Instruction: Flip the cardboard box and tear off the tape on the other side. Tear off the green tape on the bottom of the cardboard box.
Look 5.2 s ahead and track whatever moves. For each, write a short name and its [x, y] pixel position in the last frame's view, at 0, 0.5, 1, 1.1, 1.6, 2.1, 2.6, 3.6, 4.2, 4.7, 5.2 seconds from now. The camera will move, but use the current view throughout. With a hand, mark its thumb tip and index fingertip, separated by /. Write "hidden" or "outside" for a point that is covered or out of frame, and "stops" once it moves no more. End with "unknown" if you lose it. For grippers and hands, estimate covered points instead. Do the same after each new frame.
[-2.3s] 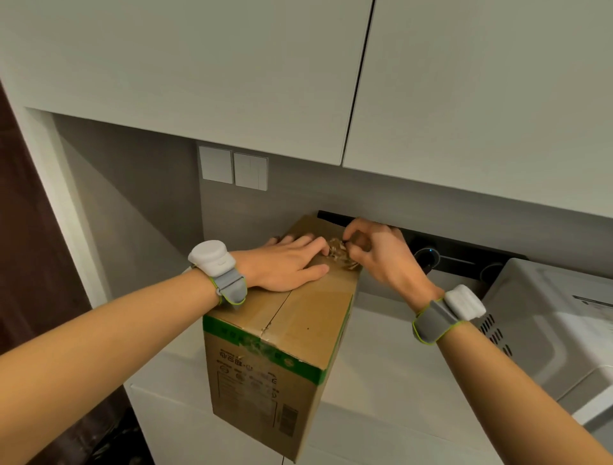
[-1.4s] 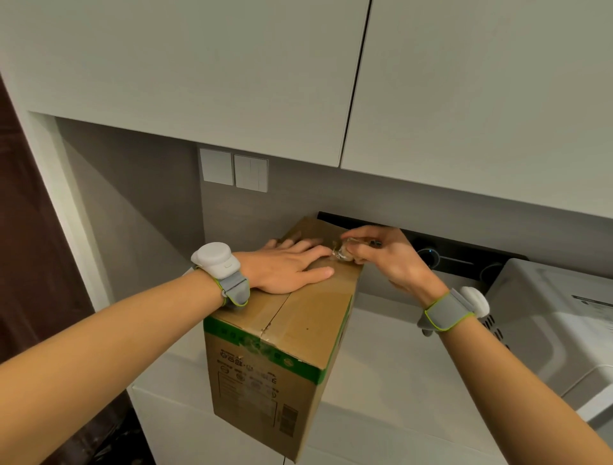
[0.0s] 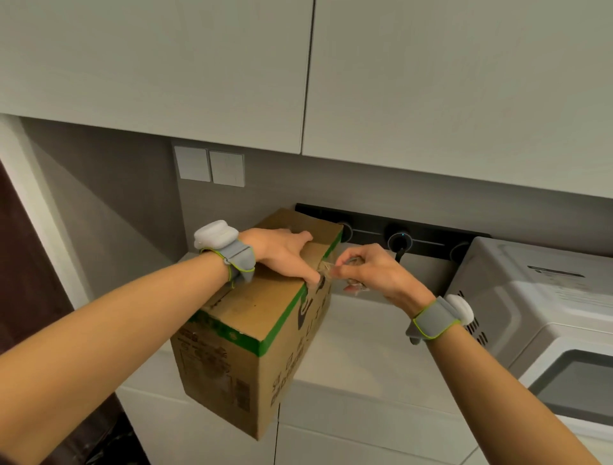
brown cardboard box with green trim: [259, 321] [239, 314] [238, 310] [238, 311] [255, 317] [239, 318] [239, 318] [239, 318] [247, 303] [271, 289] [266, 278]
crumpled wad of clear packing tape: [340, 272] [315, 271] [344, 257] [357, 253] [328, 255] [321, 238] [312, 218] [326, 238] hidden hidden [347, 278]
left hand: [315, 283]/[311, 236] [274, 255]/[285, 221] [266, 247]/[282, 215] [267, 246]/[283, 216] [318, 275]/[318, 239] [327, 242]/[322, 238] [303, 247]/[328, 206] [232, 234]/[238, 226] [183, 295]/[199, 289] [231, 296]/[227, 306] [244, 230]/[234, 242]
right hand: [331, 271]/[338, 273] [322, 268]/[324, 267] [343, 253]/[346, 254] [356, 249]/[359, 250] [327, 263]/[322, 238] [320, 221]/[321, 226] [328, 197]/[306, 198] [327, 230]/[321, 202] [349, 235]/[351, 240] [323, 271]/[319, 283] [316, 268]/[324, 243]

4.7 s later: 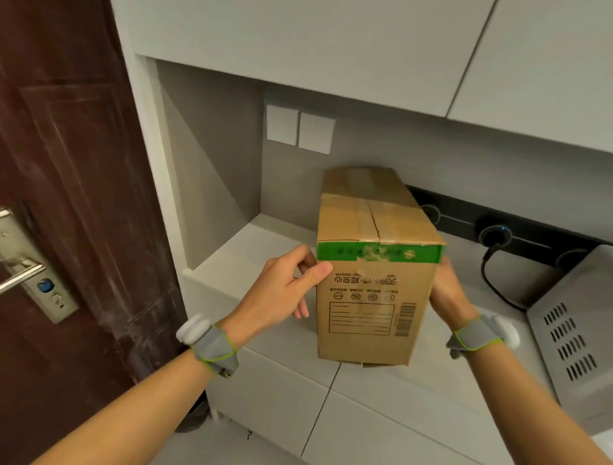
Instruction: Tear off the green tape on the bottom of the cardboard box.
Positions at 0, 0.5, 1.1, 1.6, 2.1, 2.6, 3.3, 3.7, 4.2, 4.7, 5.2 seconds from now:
brown cardboard box with green trim: [374, 264] [397, 251] [446, 247] [466, 227] [457, 230] [461, 226] [461, 225] [464, 228] [458, 227] [452, 230] [443, 228]
crumpled wad of clear packing tape: hidden [460, 266] [518, 276] [525, 250] [519, 257] [514, 253] [502, 244] [502, 247] [495, 244] [490, 242] [482, 240]
left hand: [328, 263]/[317, 272] [359, 197]/[344, 208] [424, 222]/[420, 153] [420, 194]/[413, 139] [408, 199]/[415, 143] [414, 201]/[426, 155] [408, 199]/[421, 154] [412, 199]/[422, 155] [406, 198]/[415, 153] [399, 197]/[407, 153] [392, 195]/[399, 151]
right hand: [411, 253]/[406, 265] [425, 250]/[434, 224] [496, 247]/[523, 220] [464, 244]/[464, 224] [470, 252]/[463, 239] [472, 246]/[468, 238] [465, 240]/[459, 229] [465, 242]/[459, 232] [463, 238]/[457, 235] [457, 237]/[449, 233] [452, 237]/[442, 233]

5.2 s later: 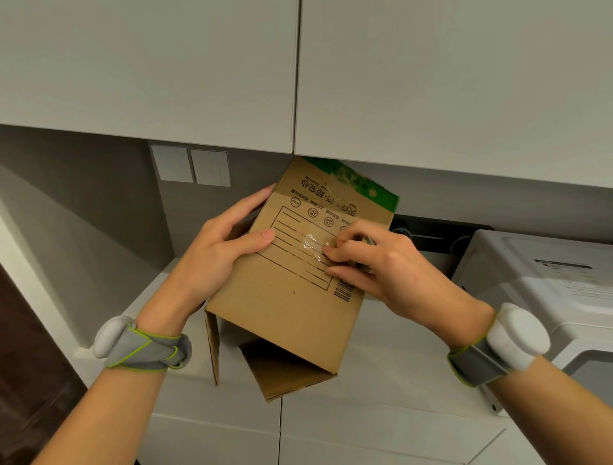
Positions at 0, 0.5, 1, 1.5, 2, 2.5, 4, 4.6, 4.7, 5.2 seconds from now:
brown cardboard box with green trim: [297, 273] [294, 274] [297, 271] [295, 272] [293, 270] [291, 269] [280, 277] [269, 292] [264, 292] [265, 305]
crumpled wad of clear packing tape: [362, 261] hidden hidden hidden hidden hidden [398, 229] [406, 221] [407, 221] [365, 254]
left hand: [269, 233]/[272, 185] [265, 230]/[269, 184] [265, 231]/[271, 186] [264, 230]/[269, 185] [259, 229]/[266, 186] [257, 229]/[263, 186] [247, 239]/[254, 191] [225, 270]/[237, 221] [221, 276]/[232, 227] [229, 294]/[229, 253]
right hand: [333, 265]/[329, 259] [342, 285]/[329, 259] [334, 272]/[334, 265] [325, 257]/[329, 251] [326, 262]/[326, 254] [324, 236]/[326, 238] [392, 178]/[392, 200] [375, 213]/[396, 193] [382, 206]/[387, 192] [327, 255]/[328, 236]

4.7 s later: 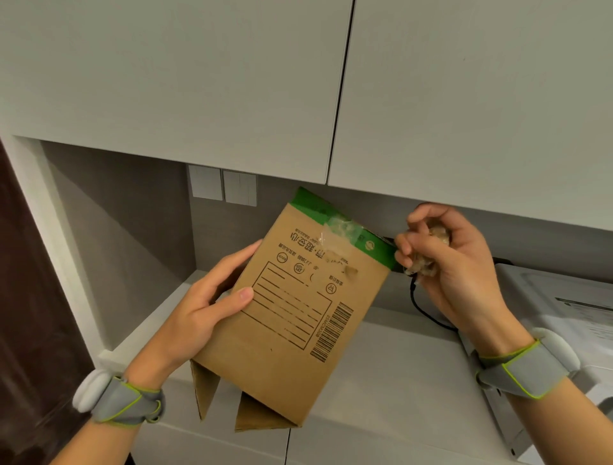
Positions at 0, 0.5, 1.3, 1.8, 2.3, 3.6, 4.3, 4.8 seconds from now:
brown cardboard box with green trim: [289, 309] [288, 322] [289, 326] [298, 323] [317, 326] [325, 322] [325, 321] [325, 317]
crumpled wad of clear packing tape: [428, 251] [386, 279] [368, 300] [357, 285] hidden hidden hidden [388, 267]
left hand: [250, 291]/[264, 246] [256, 308]/[257, 269] [312, 238]/[325, 224] [322, 222]/[334, 215] [340, 223]/[348, 219] [359, 220]/[363, 223] [357, 214]/[361, 220] [353, 209]/[360, 213]
right hand: [405, 236]/[410, 223] [350, 278]/[351, 260] [335, 286]/[347, 275] [324, 270]/[348, 267] [347, 270]/[360, 274] [369, 262]/[375, 267] [364, 261]/[372, 260] [353, 261]/[376, 254]

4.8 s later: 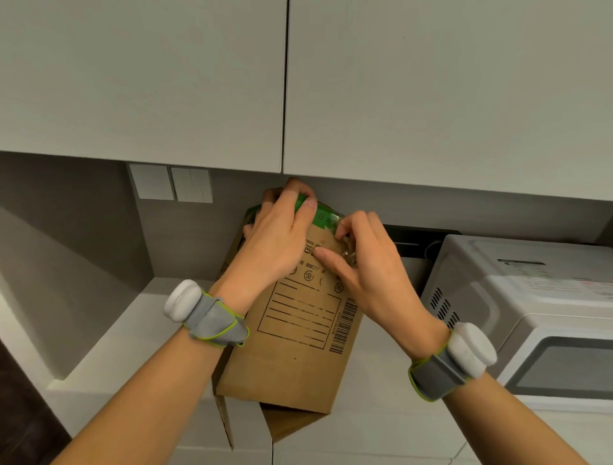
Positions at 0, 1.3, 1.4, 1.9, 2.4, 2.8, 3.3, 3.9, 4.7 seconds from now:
brown cardboard box with green trim: [295, 307] [288, 302] [288, 302] [283, 302] [281, 301] [279, 299] [270, 295] stops
crumpled wad of clear packing tape: [351, 249] [347, 244] [343, 246] [336, 247] [336, 243] [359, 241] [361, 225] [349, 222] [341, 222]
left hand: [311, 196]/[319, 200] [309, 190]/[317, 196] [309, 191]/[317, 196] [302, 189]/[310, 194] [301, 189]/[309, 193] [294, 188]/[301, 193] [281, 183]/[290, 188] stops
right hand: [317, 248]/[338, 238] [327, 237]/[335, 237] [317, 242]/[332, 237] [309, 244]/[325, 236] [314, 236]/[324, 234] [322, 247]/[340, 227] [323, 242]/[331, 208] [323, 234]/[328, 208] [322, 234]/[334, 212]

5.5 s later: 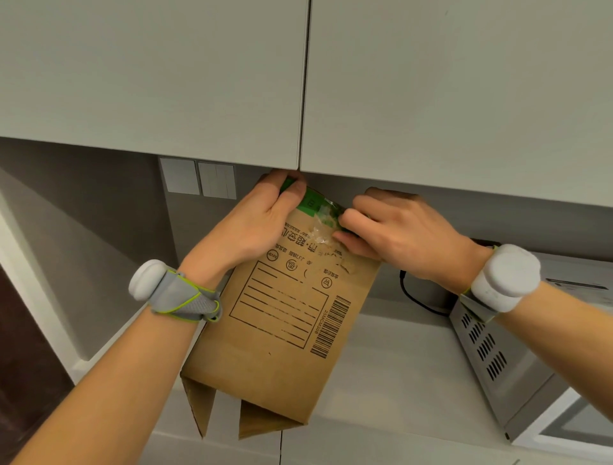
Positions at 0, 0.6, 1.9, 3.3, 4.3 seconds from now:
crumpled wad of clear packing tape: [368, 223] [372, 220] [359, 244] [363, 238] hidden
right hand: [340, 223]/[360, 219] [339, 243]/[344, 225] [336, 247]/[334, 232] [334, 249]/[342, 234] [337, 222]/[341, 224]

